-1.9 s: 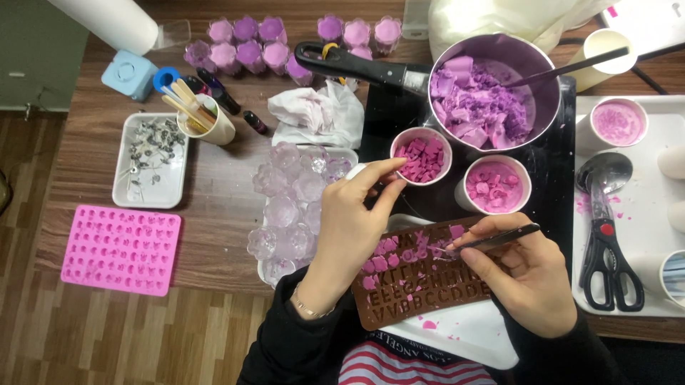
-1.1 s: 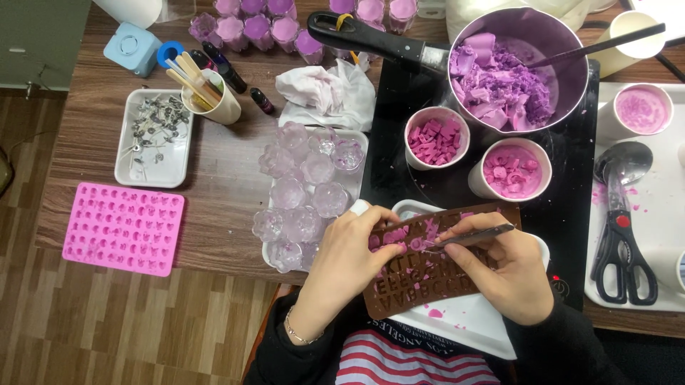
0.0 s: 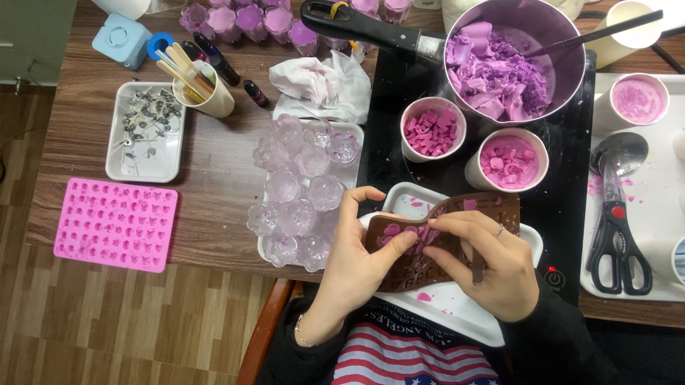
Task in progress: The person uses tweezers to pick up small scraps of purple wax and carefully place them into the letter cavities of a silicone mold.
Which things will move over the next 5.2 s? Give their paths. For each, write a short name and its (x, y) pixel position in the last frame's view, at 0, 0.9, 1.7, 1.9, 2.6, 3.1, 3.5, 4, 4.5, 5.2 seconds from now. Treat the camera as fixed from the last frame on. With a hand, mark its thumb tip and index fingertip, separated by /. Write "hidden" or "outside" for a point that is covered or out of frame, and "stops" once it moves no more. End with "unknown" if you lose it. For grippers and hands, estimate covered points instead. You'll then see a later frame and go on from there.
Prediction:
metal tweezers: (476, 260) (501, 249) (507, 254) (508, 258) (522, 244) (506, 256) (501, 254) (501, 256) (499, 249) (502, 255)
small pink wax letter: (426, 229) (443, 226) (445, 240) (444, 244) (438, 248) (437, 254) (441, 255) (443, 260) (441, 260) (444, 265)
left hand: (412, 234)/(383, 195) (397, 230)/(378, 199) (441, 257)/(436, 228) (441, 260)/(434, 234) (437, 260)/(429, 239) (437, 265)/(430, 246) (442, 265)/(430, 237) (440, 265)/(426, 234) (442, 270)/(442, 236) (449, 279)/(446, 256)
right hand: (427, 252)/(436, 221) (448, 239)/(450, 220) (451, 250)/(453, 236) (454, 255)/(452, 240) (559, 224)/(503, 246) (485, 257)/(486, 248) (487, 253)/(487, 241) (486, 256)/(486, 243) (491, 244)/(487, 232) (487, 255)/(484, 239)

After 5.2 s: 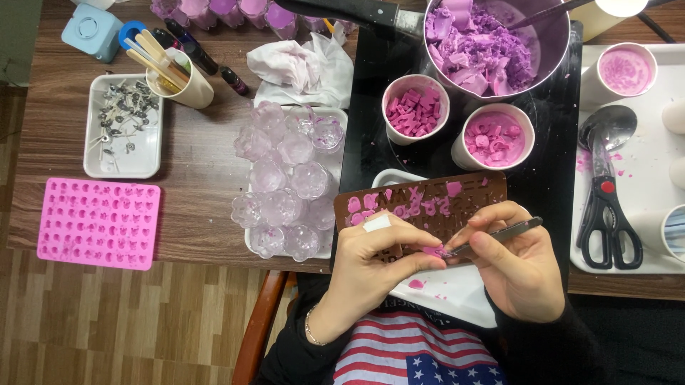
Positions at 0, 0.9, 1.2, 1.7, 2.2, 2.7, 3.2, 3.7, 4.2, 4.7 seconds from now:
metal tweezers: (495, 236) (506, 253) (511, 253) (506, 243) (510, 250) (508, 249) (508, 237) stops
small pink wax letter: (435, 251) (437, 255) (435, 253) (439, 253) (440, 257) (440, 254) (440, 248) (439, 244) (435, 240) (428, 235)
left hand: (441, 265)/(436, 242) (433, 261)/(436, 244) (431, 261)/(435, 242) (433, 266)/(434, 244) (430, 264)/(435, 246) (432, 260)/(434, 242) (431, 255)/(427, 245) (433, 252)/(429, 227) (434, 250)/(438, 229) (428, 249)/(431, 219)
right hand: (480, 238)/(475, 222) (481, 257)/(487, 241) (486, 255)/(491, 238) (483, 247)/(486, 229) (483, 253)/(489, 238) (485, 249)/(488, 235) (494, 235)/(497, 218) stops

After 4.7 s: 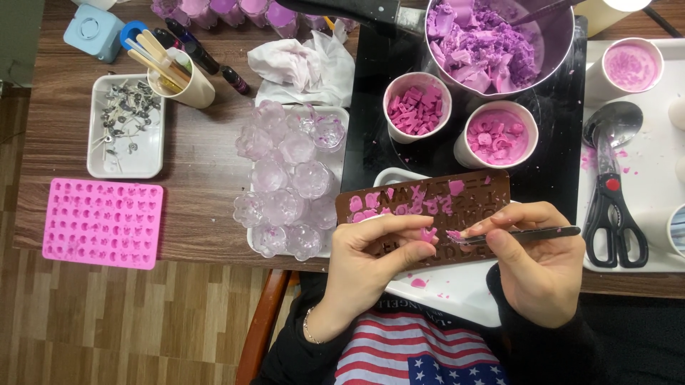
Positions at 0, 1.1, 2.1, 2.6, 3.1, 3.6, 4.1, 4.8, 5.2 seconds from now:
brown silicone letter mold: (424, 222) (424, 222) (424, 222) (424, 222) (432, 227) (434, 230) (431, 235) stops
metal tweezers: (514, 235) (482, 209) (514, 258) (508, 232) (493, 228) (487, 216) (499, 219) (482, 243) (478, 238)
left hand: (428, 249)/(431, 219) (416, 112)/(408, 83) (430, 277)/(467, 261) (417, 222)/(424, 186) (419, 214)/(421, 177) (420, 209)/(418, 178) (417, 213)/(418, 193) (418, 211)/(411, 168) (419, 212)/(414, 169)
right hand: (495, 234)/(499, 217) (457, 218)/(455, 202) (491, 269)/(488, 244) (483, 237)/(481, 216) (468, 231)/(469, 211) (466, 220)/(465, 201) (474, 223)/(475, 205) (444, 231)/(438, 210) (439, 231)/(438, 207)

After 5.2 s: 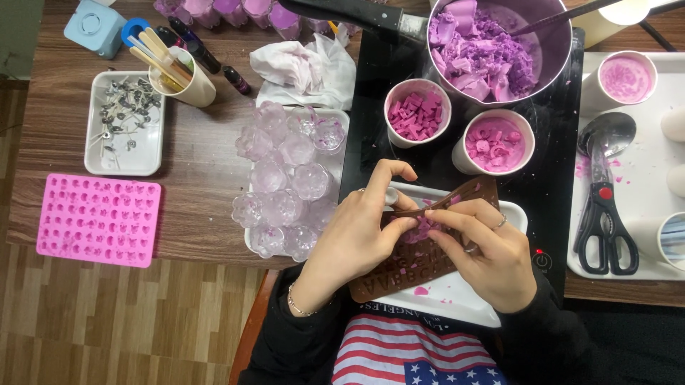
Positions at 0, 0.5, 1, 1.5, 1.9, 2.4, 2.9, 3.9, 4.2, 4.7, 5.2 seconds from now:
metal tweezers: (469, 245) (469, 244) (504, 237) (514, 245) (500, 259) (503, 258) (498, 251) (525, 222) (551, 180) (469, 248) (449, 257)
small pink wax piece: (425, 225) (428, 225) (450, 224) (455, 237) (441, 257) (437, 256) (400, 240) (474, 208) hidden hidden hidden
left hand: (413, 218)/(409, 176) (415, 219)/(412, 177) (412, 223)/(415, 185) (428, 261)/(434, 217) (439, 274)/(449, 236) (438, 275)/(442, 238) (407, 255)/(401, 226) (423, 248)/(416, 207) (372, 233)/(355, 203) (356, 235)/(331, 203) (372, 241)/(355, 214)
right hand: (431, 237)/(431, 213) (430, 235)/(433, 213) (454, 236)/(452, 224) (466, 248)/(459, 239) (451, 263)/(450, 252) (455, 264)/(449, 247) (456, 251)/(452, 240) (480, 220)/(477, 209) (518, 164)/(521, 156) (432, 245)/(432, 227) (408, 250)/(403, 227)

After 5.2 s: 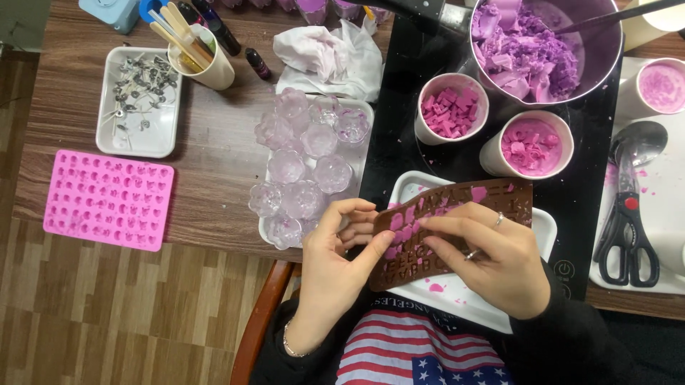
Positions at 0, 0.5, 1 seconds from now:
left hand: (391, 235)/(374, 206) (402, 234)/(377, 209) (405, 230)/(380, 214)

